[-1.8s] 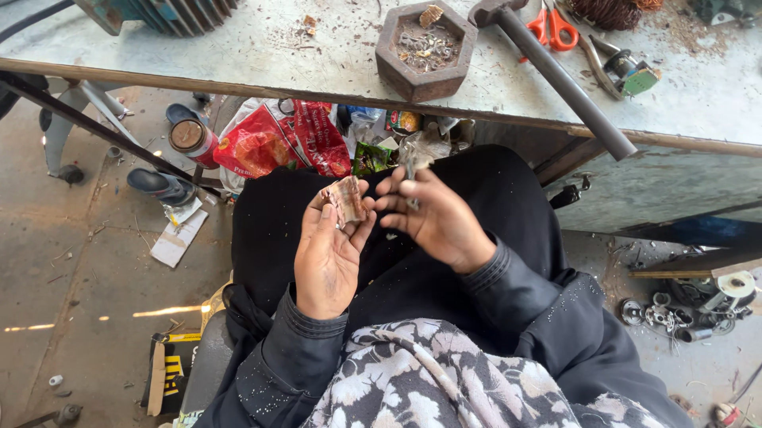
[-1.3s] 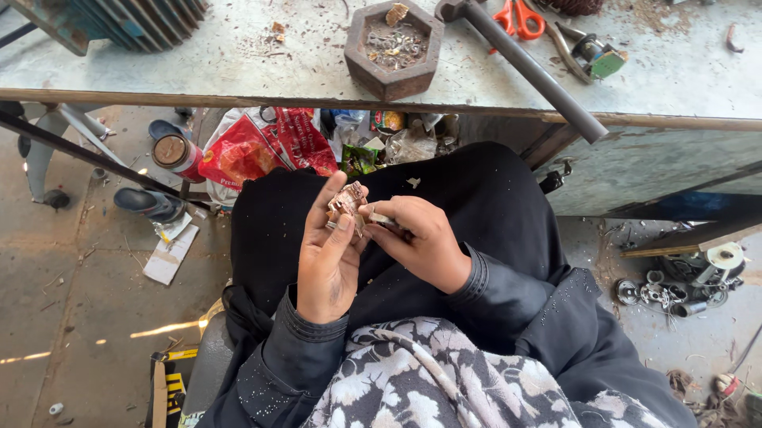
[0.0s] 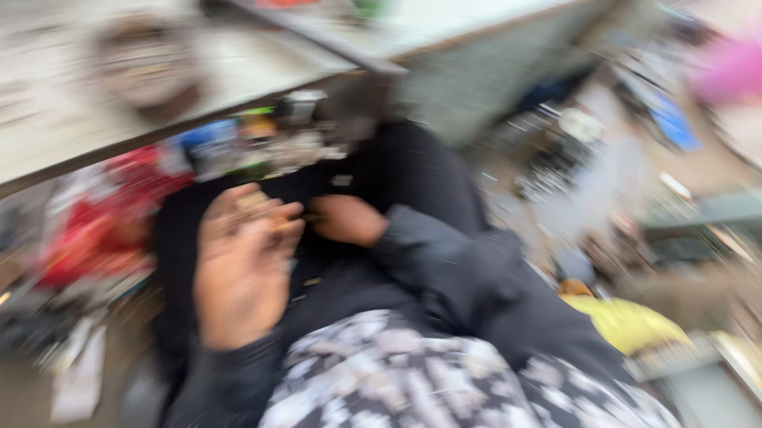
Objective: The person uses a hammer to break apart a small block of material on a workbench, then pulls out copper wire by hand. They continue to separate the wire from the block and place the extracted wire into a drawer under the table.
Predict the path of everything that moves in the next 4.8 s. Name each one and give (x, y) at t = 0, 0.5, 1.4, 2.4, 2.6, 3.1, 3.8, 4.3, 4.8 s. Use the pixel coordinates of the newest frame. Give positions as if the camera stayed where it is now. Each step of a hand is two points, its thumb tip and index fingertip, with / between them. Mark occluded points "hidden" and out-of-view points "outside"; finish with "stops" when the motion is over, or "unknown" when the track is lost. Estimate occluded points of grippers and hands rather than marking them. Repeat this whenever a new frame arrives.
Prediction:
paper-wrapped copper wire coil block: (254, 210) (262, 215) (360, 220) (354, 234) (376, 228) (325, 198) (318, 207) (327, 212) (326, 212)
small gray scrap piece: (394, 155) (499, 125) hidden hidden hidden hidden hidden hidden hidden
left hand: (260, 220)/(242, 182) (251, 213)/(266, 203) (357, 228)/(355, 191) (346, 217)/(360, 212) (337, 219)/(365, 214) (319, 221)/(311, 197) (334, 229)/(310, 217) (340, 234)/(312, 226) (339, 228)/(312, 212)
right hand: (313, 223)/(314, 214) (505, 142)/(507, 135) (730, 300)/(757, 279) (374, 228)/(379, 210) (385, 208)/(388, 194) (358, 229)/(352, 201) (358, 231)/(357, 204) (357, 227)/(363, 203) (355, 228)/(360, 214)

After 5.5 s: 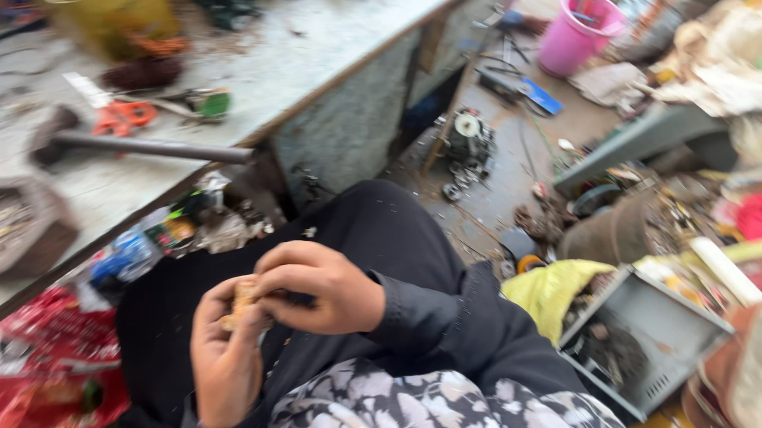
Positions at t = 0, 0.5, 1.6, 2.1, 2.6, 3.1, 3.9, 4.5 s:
paper-wrapped copper wire coil block: (245, 302) (238, 307) (258, 305) (263, 285) (236, 288) (243, 287) (236, 295) (211, 293)
left hand: (251, 308)/(247, 282) (246, 313)/(237, 284) (284, 315)/(240, 267) (269, 308)/(242, 272) (231, 304)/(216, 260) (230, 296)/(247, 277) (238, 306)/(220, 296) (205, 305)/(196, 290)
right hand: (269, 308)/(256, 291) (263, 305)/(259, 283) (287, 287)/(282, 281) (292, 255)/(279, 267) (278, 290)/(265, 279) (272, 289)/(266, 288) (270, 302)/(267, 288) (289, 279)/(281, 253)

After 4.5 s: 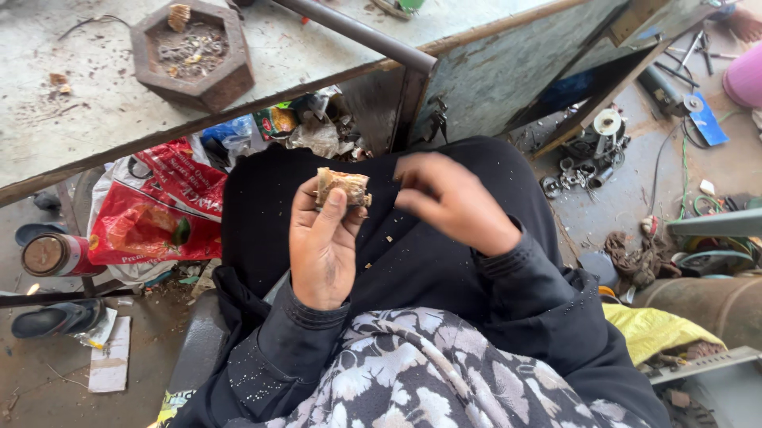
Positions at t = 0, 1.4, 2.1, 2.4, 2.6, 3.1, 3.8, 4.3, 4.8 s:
paper-wrapped copper wire coil block: (342, 187) (380, 205) (366, 205) (368, 212) (364, 212) (375, 217) (463, 207) (498, 264) (469, 230)
left hand: (334, 195)/(329, 179) (364, 212)/(369, 187) (347, 208)/(355, 188) (354, 220)/(359, 185) (360, 222)/(352, 186) (388, 252)/(354, 175) (483, 245)/(462, 189) (532, 300)/(508, 249) (481, 269)/(466, 193)
right hand: (405, 203)/(404, 176) (412, 203)/(405, 214) (420, 212)/(397, 203) (393, 223)/(392, 210) (406, 213)/(403, 195) (406, 218)/(410, 207) (553, 271)/(576, 230) (514, 276)/(562, 258) (514, 272)/(583, 246)

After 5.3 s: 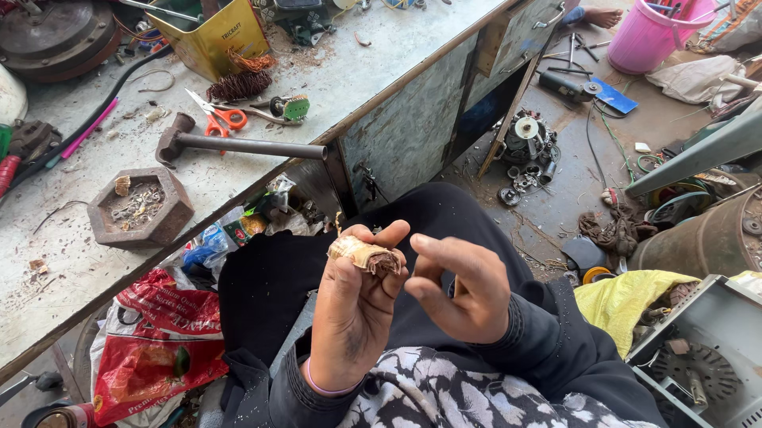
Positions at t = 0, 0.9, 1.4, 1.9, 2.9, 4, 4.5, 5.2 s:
paper-wrapped copper wire coil block: (367, 256) (322, 321) (263, 341) (200, 325) (107, 191) stops
claw hammer: (233, 145) (233, 145) (233, 145) (233, 145) (198, 136) (155, 168) (144, 178) (177, 65)
left hand: (342, 262)/(367, 234) (347, 323)/(328, 290) (243, 332)/(260, 314) (205, 336)/(184, 331) (102, 198)/(53, 172) (180, 228)/(31, 175) (176, 222)/outside (173, 218)/outside
right hand: (407, 288)/(415, 239) (351, 287)/(338, 282) (305, 307)/(282, 300) (249, 310)/(228, 288) (242, 146)/(211, 116) (218, 189)/(175, 162) (213, 196)/(167, 173) (234, 163)/(196, 119)

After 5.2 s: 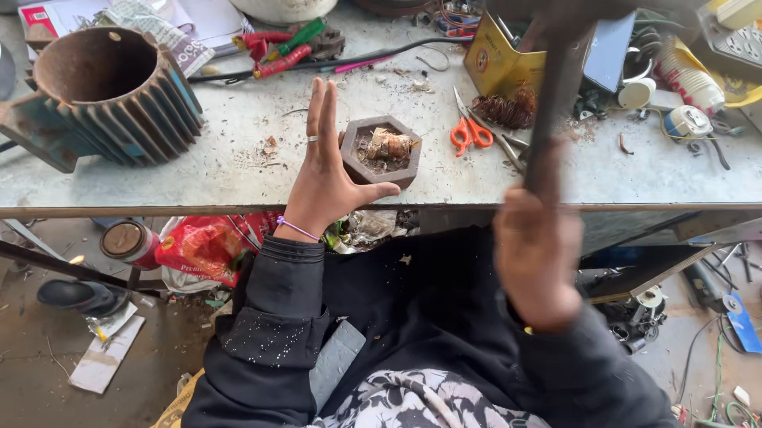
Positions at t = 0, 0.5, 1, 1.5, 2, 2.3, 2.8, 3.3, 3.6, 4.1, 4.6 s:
paper-wrapped copper wire coil block: (389, 145) (389, 145) (389, 145) (389, 149) (384, 142) (372, 137) (385, 145) (386, 141) stops
claw hammer: (550, 107) (510, 126) (433, 165) (456, 164) (459, 168) (599, 127) (458, 168) (445, 161) (446, 163) (437, 176) (443, 165)
left hand: (396, 197)/(324, 88) (396, 196)/(324, 90) (396, 195)/(328, 91) (400, 182)/(385, 136) (360, 154)/(365, 120) (355, 143)/(354, 116) (367, 146)/(360, 147) (355, 133)/(361, 131) (361, 140)/(365, 134) (368, 148)/(366, 131) (366, 148)/(364, 133)
right hand: (506, 207)/(520, 157) (480, 200)/(487, 166) (451, 212)/(441, 193) (478, 229)/(480, 177) (475, 224)/(476, 184) (575, 225)/(615, 164) (487, 238)/(491, 187) (473, 227)/(472, 183) (475, 224)/(475, 202) (452, 232)/(454, 185) (459, 227)/(459, 179)

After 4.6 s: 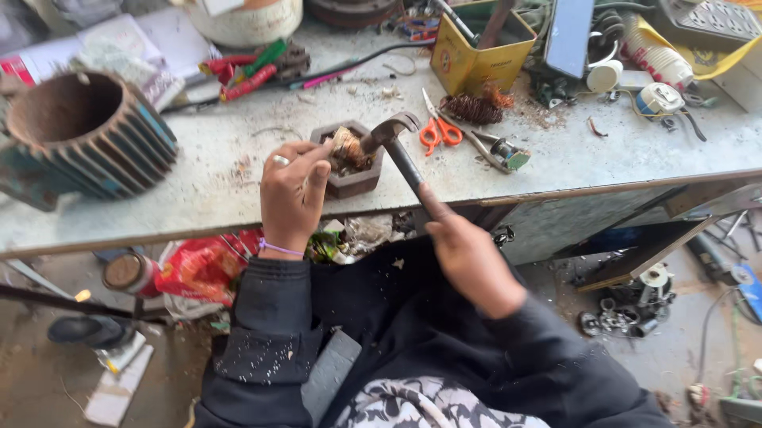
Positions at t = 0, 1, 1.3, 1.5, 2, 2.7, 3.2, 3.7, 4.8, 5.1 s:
paper-wrapped copper wire coil block: (348, 147) (335, 157) (346, 153) (345, 147) (345, 153) (334, 150) (344, 154) stops
claw hammer: (408, 170) (397, 179) (447, 173) (442, 189) (437, 192) (395, 172) (437, 171) (509, 141) (388, 190) (475, 167)
left hand: (330, 162)/(329, 147) (335, 169)/(319, 147) (334, 182)/(350, 151) (340, 178)/(346, 146) (341, 172)/(340, 140) (312, 152)/(325, 137) (351, 171)/(341, 159) (320, 165)/(327, 127) (303, 162)/(306, 117) (300, 161)/(303, 116)
right hand: (433, 228)/(426, 181) (426, 237)/(422, 197) (459, 230)/(462, 187) (457, 241)/(457, 200) (451, 242)/(453, 201) (417, 227)/(410, 183) (452, 227)/(454, 179) (494, 230)/(525, 180) (421, 244)/(411, 201) (474, 221)/(496, 180)

